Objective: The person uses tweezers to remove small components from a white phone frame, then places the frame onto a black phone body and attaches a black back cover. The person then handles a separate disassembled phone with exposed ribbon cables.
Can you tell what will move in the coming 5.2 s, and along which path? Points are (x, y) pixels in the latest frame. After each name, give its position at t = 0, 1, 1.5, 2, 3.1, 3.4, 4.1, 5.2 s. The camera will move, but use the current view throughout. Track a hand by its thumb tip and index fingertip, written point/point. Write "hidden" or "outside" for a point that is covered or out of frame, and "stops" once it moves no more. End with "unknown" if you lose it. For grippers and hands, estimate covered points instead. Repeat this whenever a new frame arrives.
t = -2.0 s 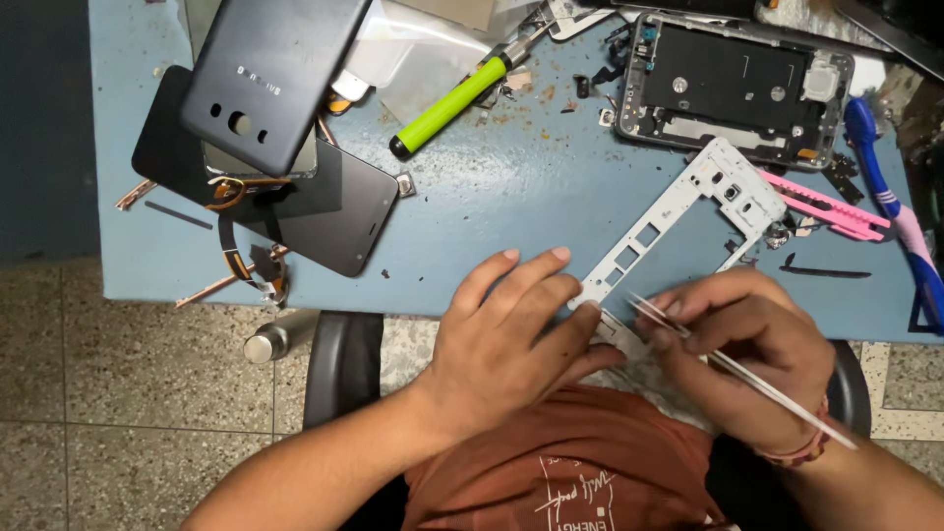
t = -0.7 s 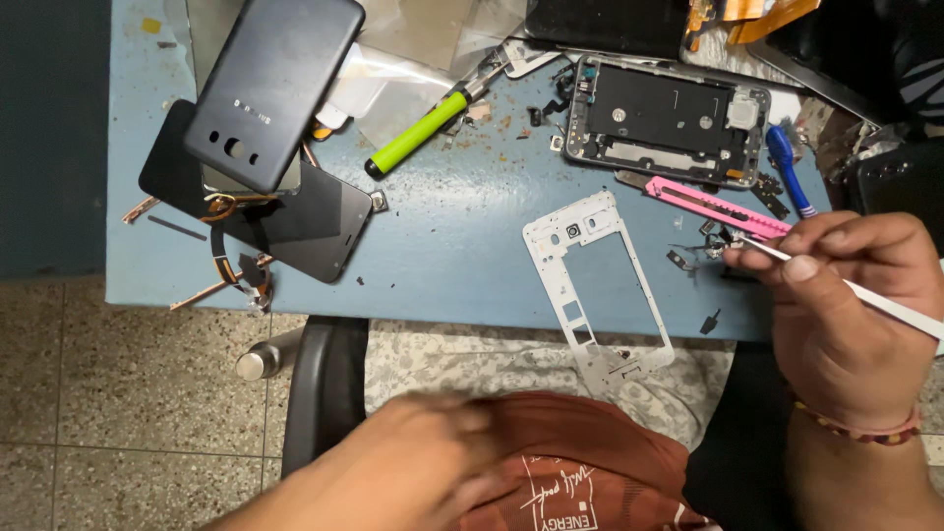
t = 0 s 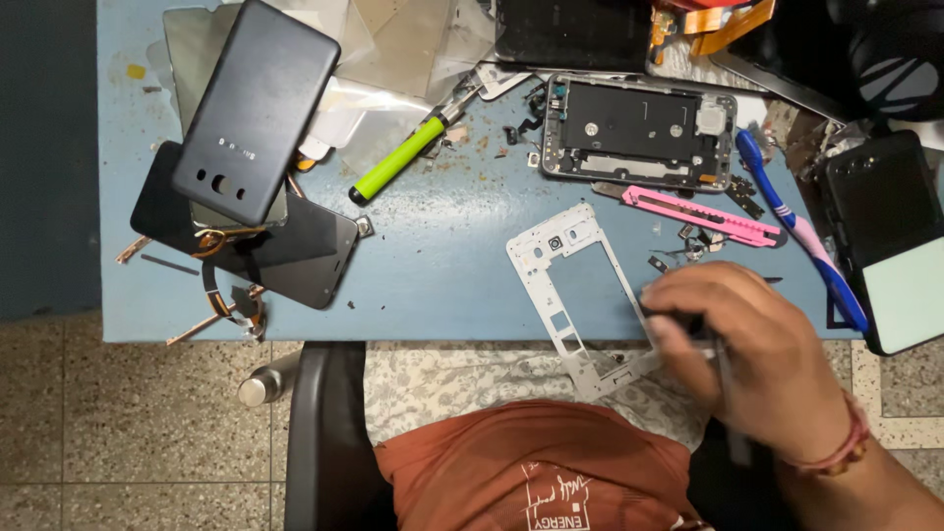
white phone frame: (584, 299) (544, 279) (546, 257) stops
metal tweezers: (729, 386) (745, 311) (694, 301) (694, 291) (685, 293) (682, 292) (677, 298) (673, 305)
left hand: (367, 530)/outside (595, 349)/(597, 293) (594, 290)/(598, 243) (595, 280)/(600, 234) (589, 281)/(593, 235) unknown
right hand: (651, 328)/(650, 307) (737, 281)/(680, 291) (631, 292)/(659, 294) (631, 284)/(661, 288) (624, 283)/(652, 285) (621, 282)/(648, 285) (618, 283)/(645, 287) (615, 286)/(641, 293)

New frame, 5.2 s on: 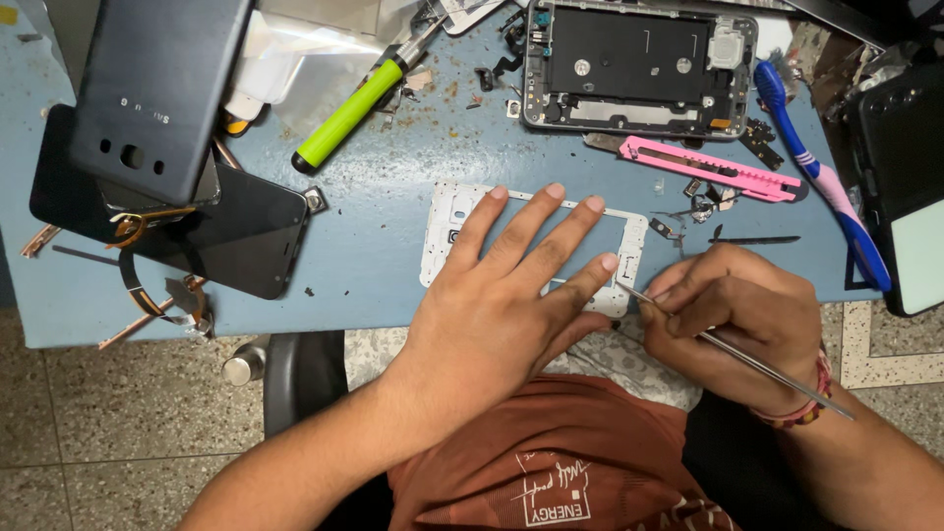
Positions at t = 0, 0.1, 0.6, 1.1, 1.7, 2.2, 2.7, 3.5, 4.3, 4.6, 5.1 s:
white phone frame: (534, 249) (533, 250) (529, 245) (528, 245) (526, 250) (524, 254) (516, 258) (502, 256) (507, 263) stops
metal tweezers: (733, 351) (733, 351) (729, 348) (719, 347) (720, 350) (719, 354) (662, 349) (637, 344) (631, 351) (641, 351) (685, 348)
left hand: (603, 330)/(606, 264) (603, 331)/(606, 265) (596, 323)/(599, 258) (594, 324)/(597, 260) (594, 327)/(597, 262) (591, 333)/(594, 268) (581, 336)/(587, 268) (563, 334)/(570, 268) (568, 343)/(573, 274) (565, 343)/(570, 277) (575, 342)/(577, 275)
right hand: (642, 316)/(684, 331) (640, 316)/(682, 331) (635, 314)/(674, 325) (633, 319)/(667, 323) (634, 317)/(671, 326) (638, 315)/(673, 318) (595, 315)/(623, 273) (598, 289)/(609, 279) (594, 303)/(615, 289) (599, 294)/(623, 287) (636, 286)/(661, 283)

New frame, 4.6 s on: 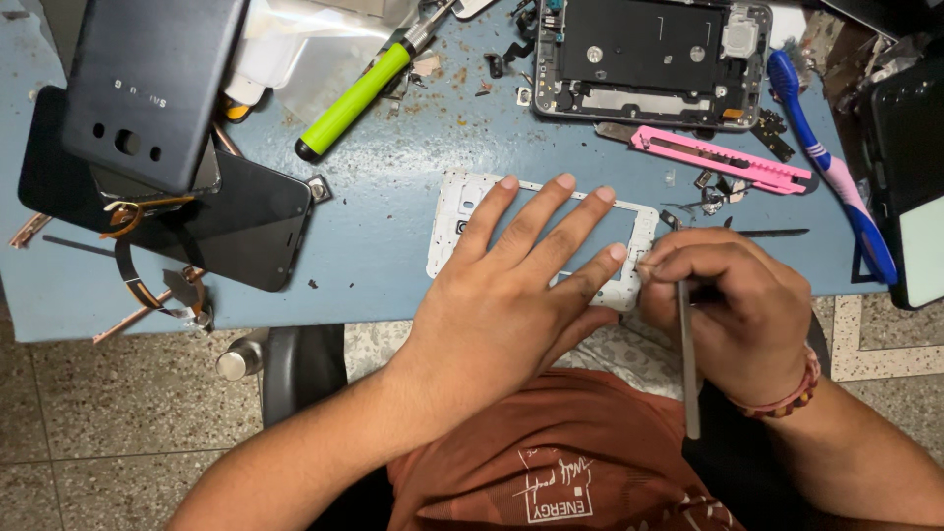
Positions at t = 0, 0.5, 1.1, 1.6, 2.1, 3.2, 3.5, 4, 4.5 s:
white phone frame: (543, 242) (549, 240) (566, 235) (568, 243) (568, 249) (567, 251) (578, 255) stops
metal tweezers: (686, 332) (731, 329) (805, 315) (866, 331) (807, 324) (796, 330) (790, 344) (774, 354) (790, 348)
left hand: (607, 323)/(614, 254) (619, 321)/(621, 252) (637, 313)/(638, 245) (641, 322)/(642, 254) (637, 330)/(643, 262) (638, 329)/(644, 264) (647, 334)/(654, 270) unknown
right hand: (640, 273)/(668, 265) (678, 265)/(706, 261) (732, 245)/(754, 234) (819, 259)/(799, 255) (708, 303)/(754, 314) (698, 306)/(745, 318) (700, 325)/(747, 331) (687, 327)/(735, 335) (697, 320)/(751, 336)

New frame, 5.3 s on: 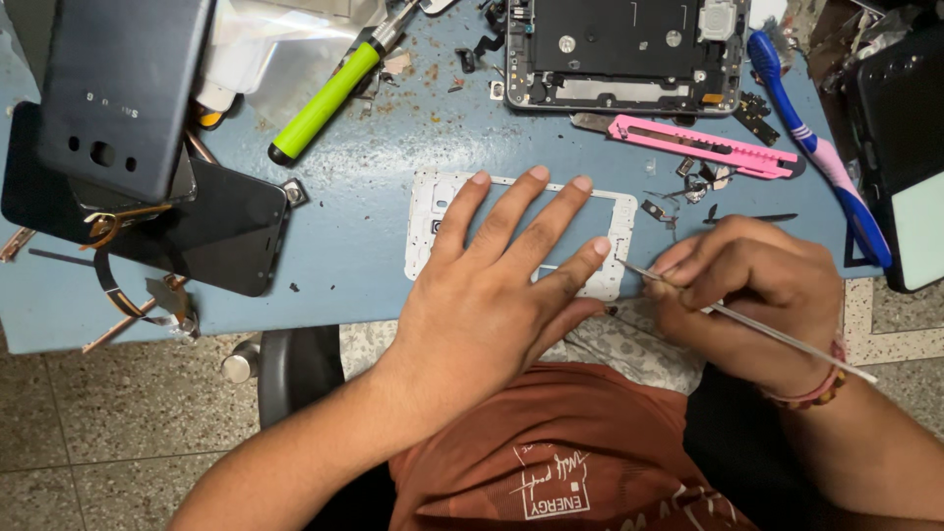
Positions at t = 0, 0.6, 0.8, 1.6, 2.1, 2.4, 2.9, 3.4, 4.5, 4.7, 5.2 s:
white phone frame: (521, 236) (519, 239) (522, 240) (521, 240) (517, 238) (504, 235) (498, 240) stops
metal tweezers: (746, 320) (711, 341) (712, 339) (725, 330) (712, 326) (661, 307) (651, 310) (647, 311) (678, 305) (704, 307) (731, 326)
left hand: (593, 313)/(598, 248) (593, 315)/(597, 250) (596, 317)/(600, 250) (594, 317)/(597, 251) (589, 315)/(593, 249) (578, 310)/(580, 241) (571, 315)/(574, 246) (562, 315)/(564, 246) (568, 313)/(571, 249) (571, 313)/(574, 249) (569, 319)/(569, 255)
right hand: (656, 299)/(703, 309) (637, 315)/(671, 320) (636, 311)/(671, 317) (642, 308)/(681, 311) (653, 269)/(661, 256) (600, 272)/(617, 237) (599, 269)/(608, 255) (591, 269)/(597, 247) (624, 248)/(639, 242) (650, 245)/(646, 239) (686, 287)/(660, 296)

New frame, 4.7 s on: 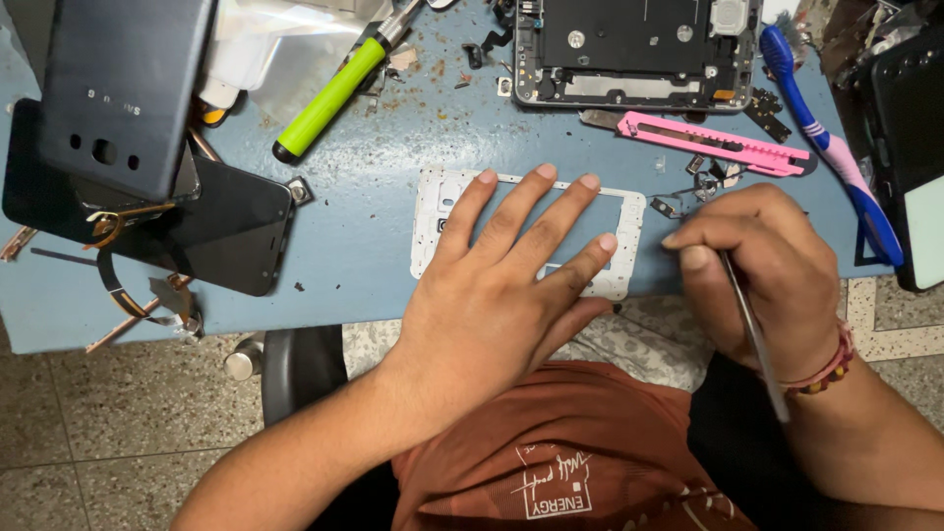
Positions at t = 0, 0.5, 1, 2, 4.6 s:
white phone frame: (528, 235) (525, 241) (544, 243) (544, 242) (576, 278)
metal tweezers: (742, 307) (769, 326) (801, 325) (791, 290) (830, 342)
left hand: (602, 312)/(606, 246) (600, 319)/(601, 252) (624, 322)/(624, 251) (617, 322)/(621, 253) outside
right hand: (684, 242)/(680, 235) (720, 285)/(694, 295) (734, 257)/(732, 246) (700, 261)/(736, 266) (735, 313)/(777, 318)

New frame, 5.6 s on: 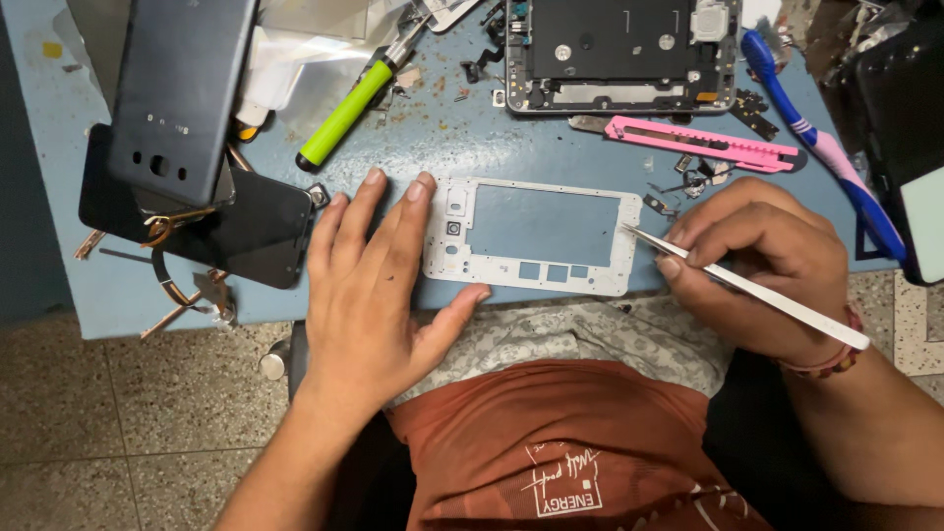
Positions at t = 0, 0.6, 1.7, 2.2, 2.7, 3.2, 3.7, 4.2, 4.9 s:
white phone frame: (531, 236) (518, 227) (525, 213) (529, 218) (525, 225) (526, 207) (526, 216) (524, 207) (520, 232)
metal tweezers: (745, 286) (804, 275) (903, 132) (898, 132) (895, 136) (829, 191) (738, 267) (733, 290) (726, 308)
left hand: (479, 287)/(414, 186) (462, 273)/(430, 206) (470, 260)/(447, 198) (472, 266)/(450, 204) (468, 273)/(448, 214) (471, 258)/(451, 203) (535, 305)/(550, 264) (541, 294)/(581, 247) (543, 316)/(582, 272)
right hand: (668, 263)/(696, 262) (820, 241)/(769, 210) (831, 123)/(835, 102) (832, 130)/(849, 113) (811, 132)/(828, 108) (829, 151)/(848, 135) (801, 265)/(768, 280) (660, 282)/(691, 283) (653, 294)/(690, 303)

